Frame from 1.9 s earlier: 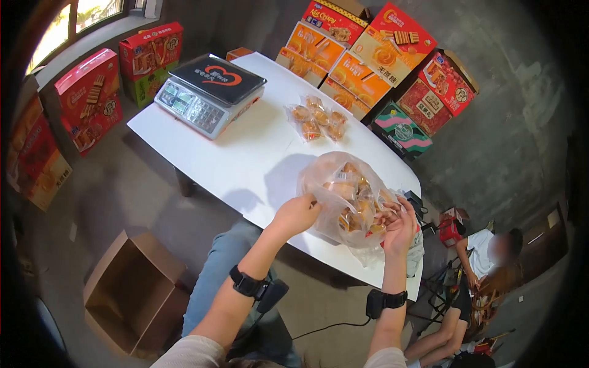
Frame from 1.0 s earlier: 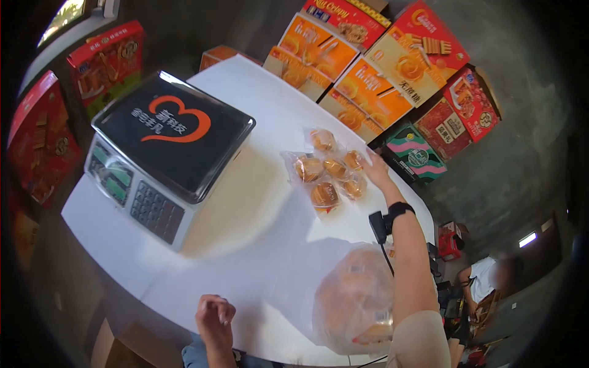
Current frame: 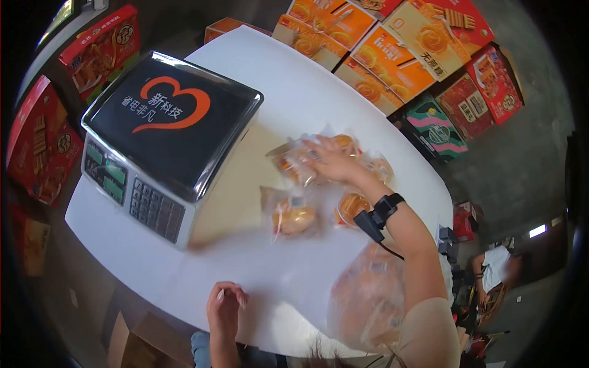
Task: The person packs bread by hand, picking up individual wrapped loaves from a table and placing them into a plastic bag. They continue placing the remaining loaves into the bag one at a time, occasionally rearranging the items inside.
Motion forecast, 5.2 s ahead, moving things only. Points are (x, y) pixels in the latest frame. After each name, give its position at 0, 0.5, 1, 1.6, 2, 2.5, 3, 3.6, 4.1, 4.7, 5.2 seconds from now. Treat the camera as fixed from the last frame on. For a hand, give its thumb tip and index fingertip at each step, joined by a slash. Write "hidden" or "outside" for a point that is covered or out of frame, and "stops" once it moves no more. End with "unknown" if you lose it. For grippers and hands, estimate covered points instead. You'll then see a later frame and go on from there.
translucent plastic bag: (368, 299) (368, 299) (368, 299) (368, 299) (368, 299) (368, 299) (368, 299) (368, 299) (388, 303) (389, 306) (394, 288)
wrapped bread bun: (294, 219) (270, 296) (279, 284) (279, 291) (273, 284) outside outside outside (411, 345) (409, 314) hidden
wrapped bread bun: (296, 165) (268, 243) stops
wrapped bread bun: (375, 170) (375, 170) (375, 170) (326, 230) (330, 223) stops
wrapped bread bun: (352, 208) (348, 255) stops
wrapped bread bun: (342, 145) (331, 167) (333, 149) (254, 169) stops
wrapped bread bun: hidden hidden hidden (294, 195) (307, 194) stops
left hand: (220, 292)/(236, 290) (239, 322)/(239, 308) (246, 311)/(258, 303) (246, 313)/(256, 305) (196, 325)/(207, 317) outside unknown
right hand: (307, 159)/(309, 139) (319, 172)/(318, 154) (342, 155)/(351, 140) (294, 219)/(288, 180) (275, 317)/(271, 277) outside outside outside outside/(441, 355) (413, 327)/(429, 308) (297, 361)/(304, 322)

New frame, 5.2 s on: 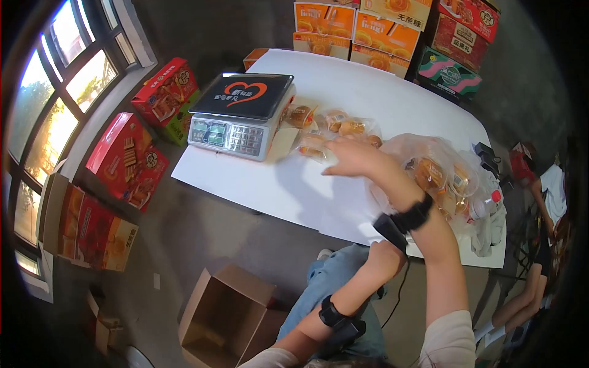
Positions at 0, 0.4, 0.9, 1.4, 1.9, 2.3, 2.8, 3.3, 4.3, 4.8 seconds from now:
translucent plastic bag: (428, 179) (422, 184) (428, 185) (418, 184) (421, 185) (421, 182) (421, 184) (435, 173) (441, 183) (425, 189)
wrapped bread bun: (313, 147) (310, 145) (294, 132) (444, 192) (423, 214) (419, 205) (425, 209) hidden hidden hidden
wrapped bread bun: (352, 129) (352, 129) (352, 129) (352, 129) (352, 129) (352, 129) (352, 129) (352, 129) (352, 129) (338, 155)
left hand: (399, 256)/(399, 247) (394, 247)/(394, 234) (392, 250)/(396, 239) (402, 246)/(396, 245) (412, 220)/(404, 232) (413, 222)/(414, 226) (415, 217)/(415, 222) (436, 251)/(441, 237) (431, 261)/(431, 246) (441, 259)/(437, 247)
right hand: (327, 176)/(328, 150) (307, 156)/(308, 132) (306, 122)/(298, 127) (469, 210)/(455, 185) (419, 236)/(424, 201) (415, 223)/(421, 192) (468, 183)/(470, 174) (488, 83)/(490, 85) (352, 148)/(380, 117) (324, 137)/(345, 109)

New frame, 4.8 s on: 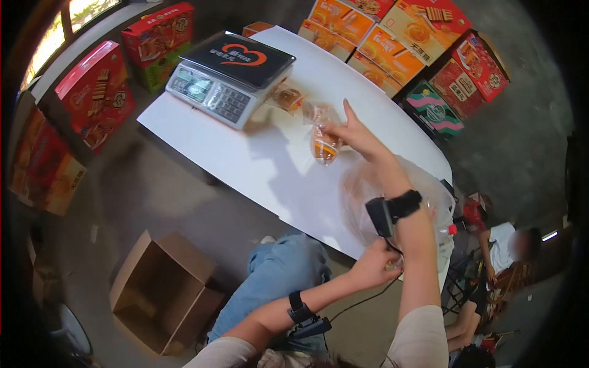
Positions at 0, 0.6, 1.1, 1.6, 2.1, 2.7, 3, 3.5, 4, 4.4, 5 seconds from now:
translucent plastic bag: (391, 204) (399, 216) (394, 206) (388, 202) (394, 204) (391, 207) (366, 203) (386, 200) (373, 209) (396, 215) (402, 212)
wrapped bread bun: (324, 147) (437, 243) (424, 190) hidden hidden hidden hidden hidden hidden hidden hidden
wrapped bread bun: (345, 151) (345, 151) (345, 151) (345, 151) (345, 151) (345, 151) (345, 151) (329, 142) (377, 131) (426, 225) (410, 194)
left hand: (401, 270)/(398, 259) (403, 263)/(399, 260) (401, 257)/(402, 260) (394, 240)/(398, 249) (389, 233)/(394, 241) (393, 238)/(391, 245) (372, 262)/(373, 259) (358, 268)/(369, 262) (370, 257)/(372, 257) (383, 245)/(382, 254) (394, 243)/(401, 248)
right hand: (323, 125)/(345, 106) (438, 230)/(436, 222) (414, 191)/(425, 167) (421, 176)/(432, 168) (405, 203)/(399, 185) (401, 180)/(400, 160) (325, 121)/(329, 115) (314, 146)/(323, 125) (397, 125)/(377, 117) (426, 242)/(438, 205) (403, 199)/(413, 178)

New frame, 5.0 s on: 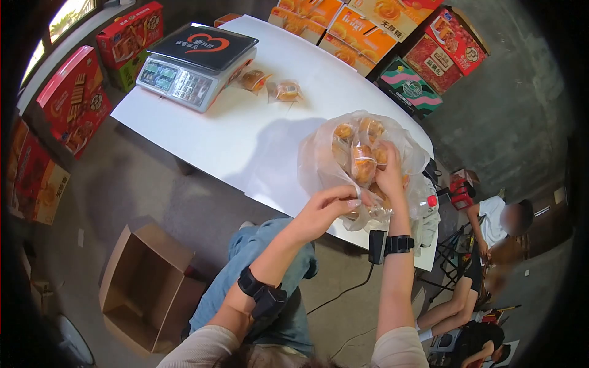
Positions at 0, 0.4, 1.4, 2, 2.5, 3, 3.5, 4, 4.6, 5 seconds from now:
translucent plastic bag: (361, 167) (355, 169) (349, 152) (343, 149) (340, 169) (362, 172) (368, 171) (352, 171) (350, 157) (345, 153)
wrapped bread bun: (253, 80) (253, 80) (253, 80) (249, 85) (270, 86) (397, 179) (367, 140) (359, 146) hidden hidden
left hand: (355, 202)/(365, 208) (347, 189)/(359, 196) (310, 211)/(311, 211) (324, 208)/(325, 199) (325, 209)/(317, 212) (335, 200)/(331, 207) (346, 196)/(340, 206) (328, 188)/(327, 200) (300, 223)/(297, 220) (303, 226)/(301, 221)
right hand: (373, 166)/(382, 143) (376, 181)/(388, 149) (249, 97)/(259, 66) (249, 96)/(254, 71) (271, 102)/(289, 57) (391, 196)/(413, 158) (358, 147)/(369, 124) (354, 128)/(361, 113) (289, 101)/(307, 80) (278, 96)/(291, 78)

